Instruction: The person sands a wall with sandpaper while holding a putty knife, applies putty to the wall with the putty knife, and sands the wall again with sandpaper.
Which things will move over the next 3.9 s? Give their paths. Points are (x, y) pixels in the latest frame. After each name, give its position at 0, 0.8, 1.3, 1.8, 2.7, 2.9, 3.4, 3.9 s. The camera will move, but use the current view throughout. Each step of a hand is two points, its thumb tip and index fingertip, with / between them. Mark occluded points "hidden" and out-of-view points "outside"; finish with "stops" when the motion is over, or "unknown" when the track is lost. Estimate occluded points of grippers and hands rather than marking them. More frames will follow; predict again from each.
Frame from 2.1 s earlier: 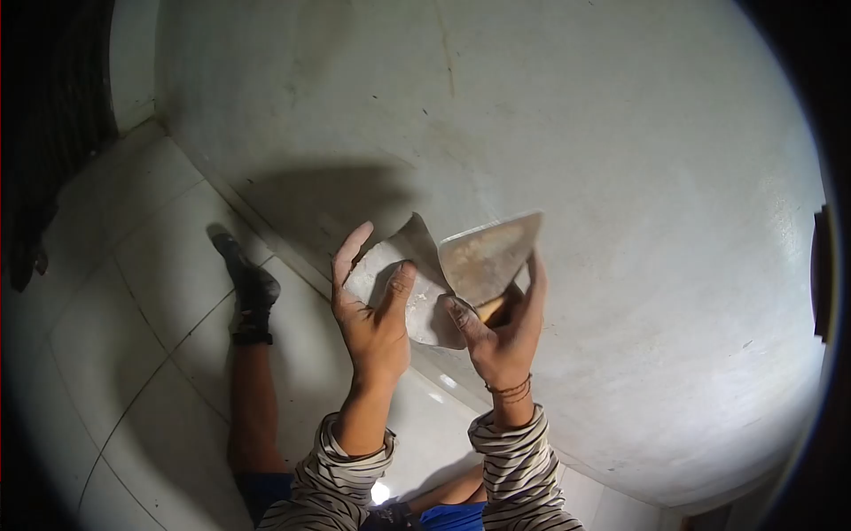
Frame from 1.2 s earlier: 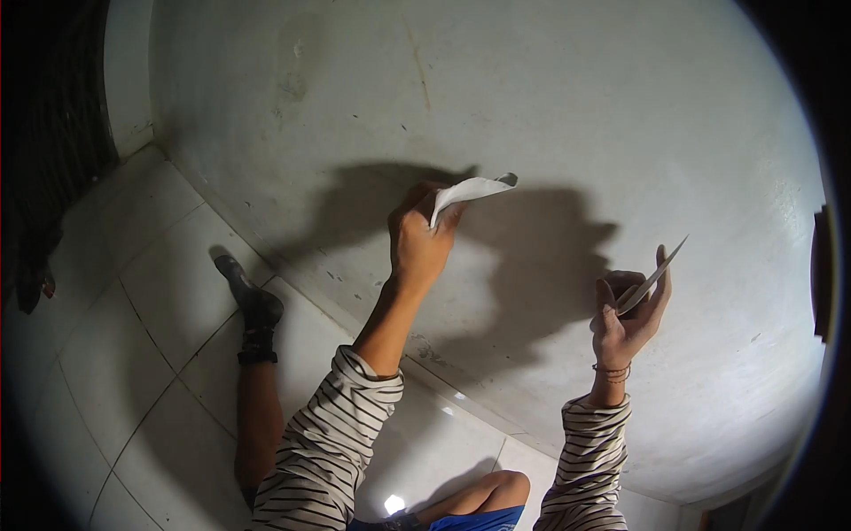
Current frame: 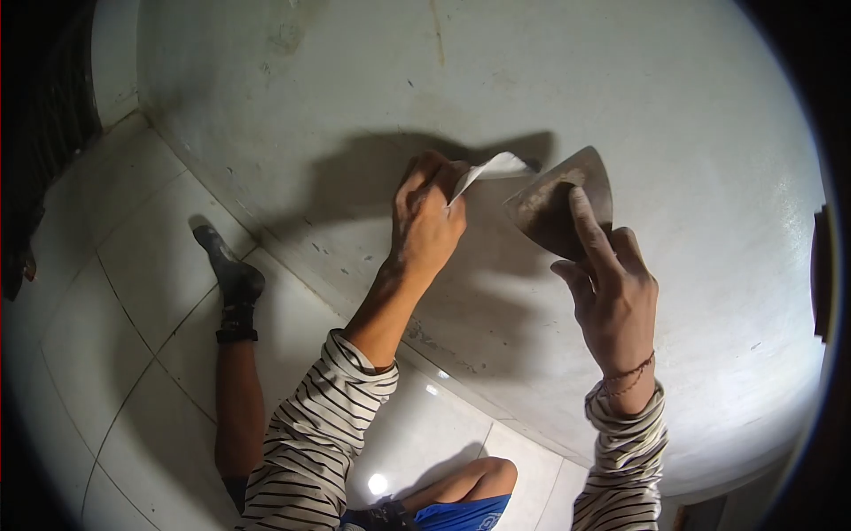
pale sheet of sandpaper: (489, 169) (468, 158) (484, 151) (516, 150) (360, 345) (347, 338) (379, 337) (549, 247)
putty knife with yellow handle: (572, 223) (572, 251) (585, 270) (583, 272) (410, 328) (369, 297) (364, 304) (326, 324)
left hand: (466, 180)/(459, 173) (462, 172)/(456, 170) (462, 167)/(461, 161) (493, 167)/(481, 154) (382, 370)/(374, 333) (368, 359)/(366, 314) (374, 354)/(379, 332) (339, 349)/(345, 326)
right hand: (568, 272)/(580, 194) (582, 296)/(577, 230) (589, 313)/(589, 247) (585, 316)/(586, 250) (416, 361)/(433, 326) (380, 342)/(382, 326) (375, 355)/(396, 336) (557, 258)/(552, 227)

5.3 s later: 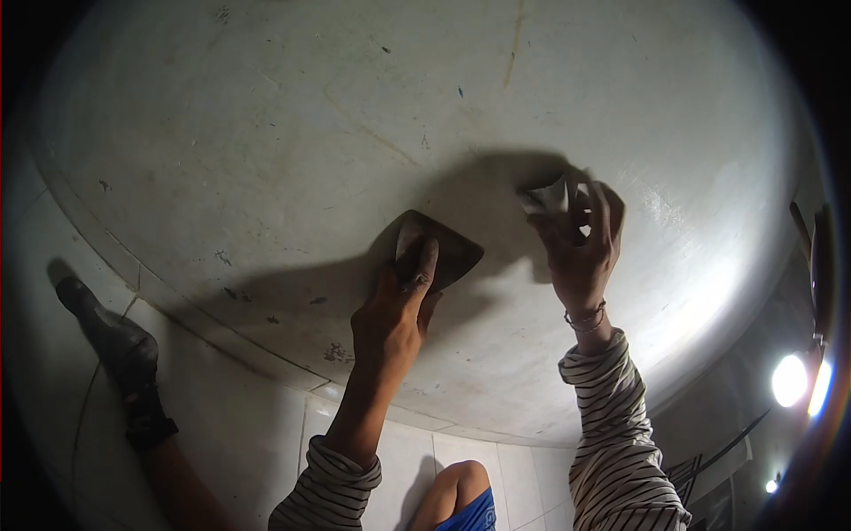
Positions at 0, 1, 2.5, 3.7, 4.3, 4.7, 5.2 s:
pale sheet of sandpaper: (551, 199) (525, 204) (496, 215) (518, 246) (539, 248) (569, 229) (613, 217)
left hand: (435, 300)/(433, 247) (430, 300)/(426, 248) (431, 292)/(430, 238) (424, 302)/(425, 246) (424, 298)/(427, 240) (427, 302)/(420, 249) (432, 300)/(414, 248)
right hand: (541, 217)/(572, 183) (542, 225)/(522, 203) (514, 222)/(503, 208) (519, 254)/(517, 237) (543, 260)/(541, 245) (566, 245)/(568, 231) (603, 225)/(607, 213)

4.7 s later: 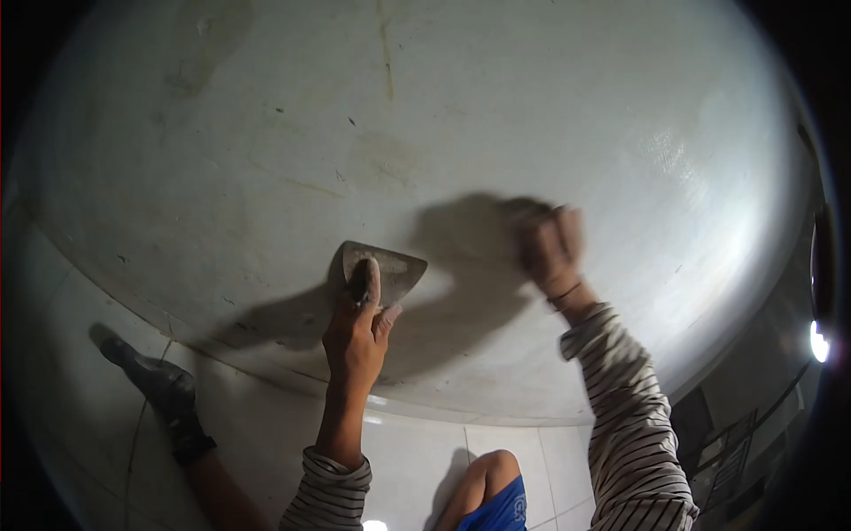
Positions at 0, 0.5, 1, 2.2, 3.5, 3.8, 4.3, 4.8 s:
pale sheet of sandpaper: (527, 215) (575, 191) (495, 261) (554, 193) (574, 159) (581, 174) (588, 192) (532, 263)
right hand: (528, 232)/(523, 219) (567, 202)/(565, 189) (509, 279)/(505, 269) (561, 209)/(566, 195) (567, 179)/(581, 156) (576, 196)/(578, 176) (580, 213)/(586, 193) (531, 274)/(531, 265)

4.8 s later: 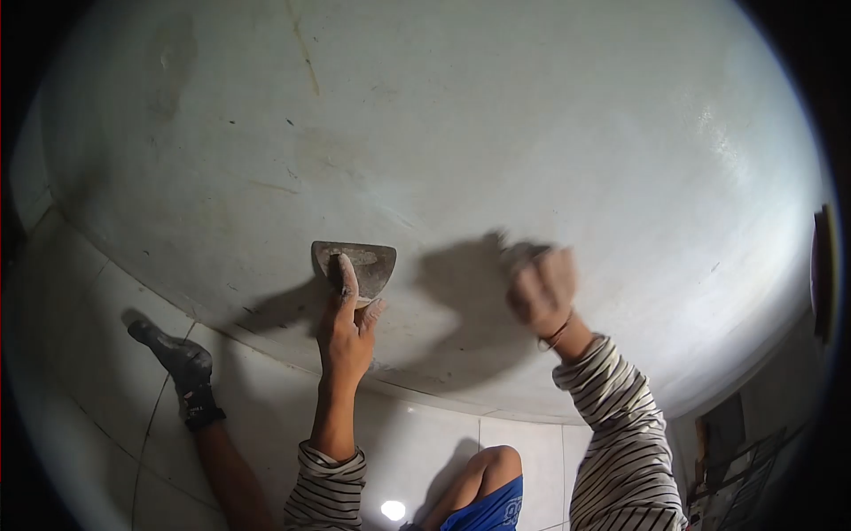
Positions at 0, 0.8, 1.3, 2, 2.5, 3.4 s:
pale sheet of sandpaper: (519, 258) (548, 254) (496, 312) (471, 465) (500, 481) (479, 479)
putty knife with yellow handle: (352, 276) (352, 278) (352, 279) (430, 483) (456, 465) (457, 466)
left hand: (380, 303)/(341, 259) (382, 298)/(340, 253) (384, 307)/(346, 259) (437, 492)/(422, 467) (473, 484)/(463, 477) (474, 481)/(459, 485)
right hand: (519, 270)/(516, 260) (546, 268)/(549, 258) (494, 335)/(491, 316) (478, 451)/(481, 452) (500, 462)/(501, 463) (487, 493)/(478, 479)

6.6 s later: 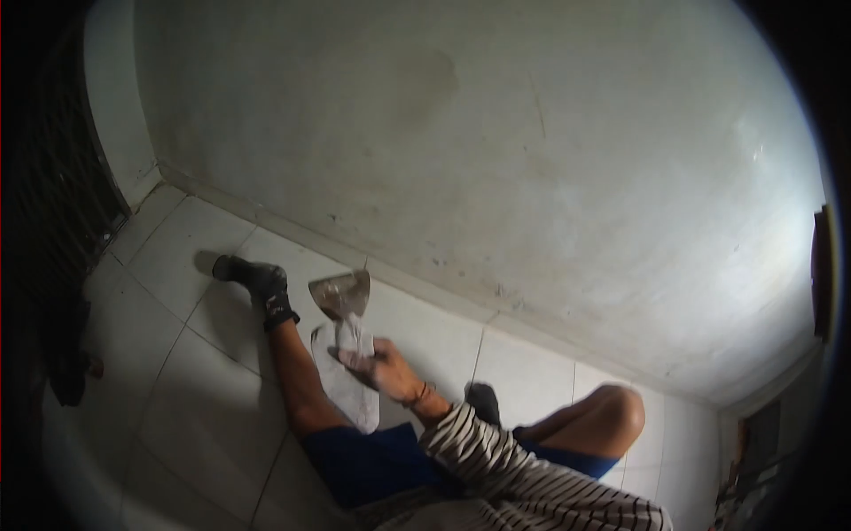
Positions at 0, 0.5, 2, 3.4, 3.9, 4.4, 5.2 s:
pale sheet of sandpaper: (346, 376) (346, 379) (380, 369) (585, 305) (575, 281) (570, 284) (649, 283)
putty knife with yellow handle: (343, 305) (334, 310) (358, 298) (519, 269) (524, 276) (533, 263) (602, 225)
left hand: outside/(274, 530) (284, 516)/(268, 513) (359, 315)/(393, 320) (518, 295)/(519, 283) (523, 291)/(526, 273) (531, 271)/(528, 264) (601, 234)/(596, 226)
right hand: (341, 353)/(337, 354) (338, 362)/(333, 364) (372, 363)/(368, 353) (588, 302)/(591, 306) (564, 271)/(586, 283) (557, 270)/(577, 289) (646, 283)/(649, 290)

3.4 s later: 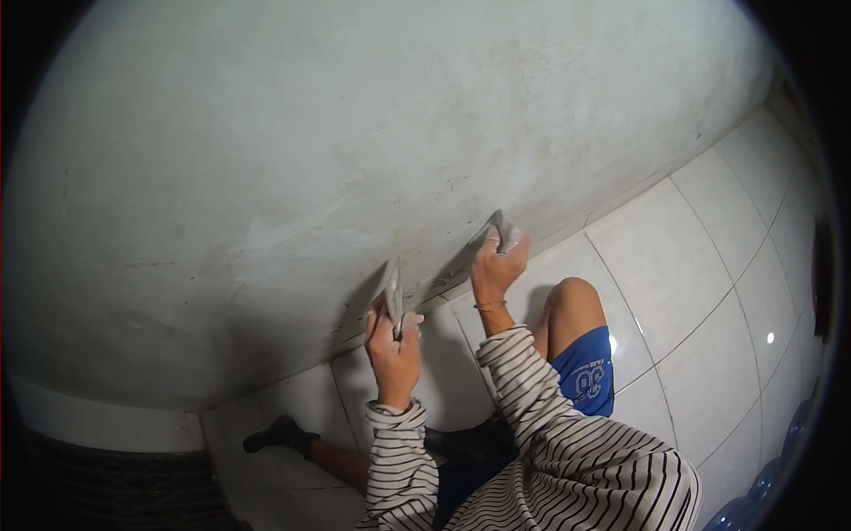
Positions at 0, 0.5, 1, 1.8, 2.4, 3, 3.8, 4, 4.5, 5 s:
pale sheet of sandpaper: (500, 231) (460, 232) (464, 234) (523, 141) (513, 136) (488, 36) (461, 97) (542, 60) (513, 171) (529, 161)
putty knife with yellow handle: (392, 300) (405, 296) (400, 276) (373, 202) (382, 149) (394, 139) (424, 130) (430, 148) (468, 177) (438, 137)
left hand: (414, 321)/(409, 306) (417, 309)/(407, 289) (403, 289)/(400, 281) (380, 214)/(373, 208) (397, 158)/(390, 155) (399, 149)/(396, 156) (421, 141)/(398, 132) (430, 175)/(421, 159) (375, 209)/(401, 193) (416, 151)/(406, 131)
right hand: (498, 226)/(509, 223) (439, 239)/(474, 217) (438, 241)/(476, 229) (521, 145)/(531, 146) (505, 138)/(517, 144) (484, 68)/(502, 59) (513, 94)/(513, 106) (527, 77)/(533, 86) (508, 152)/(494, 158) (543, 146)/(550, 152)

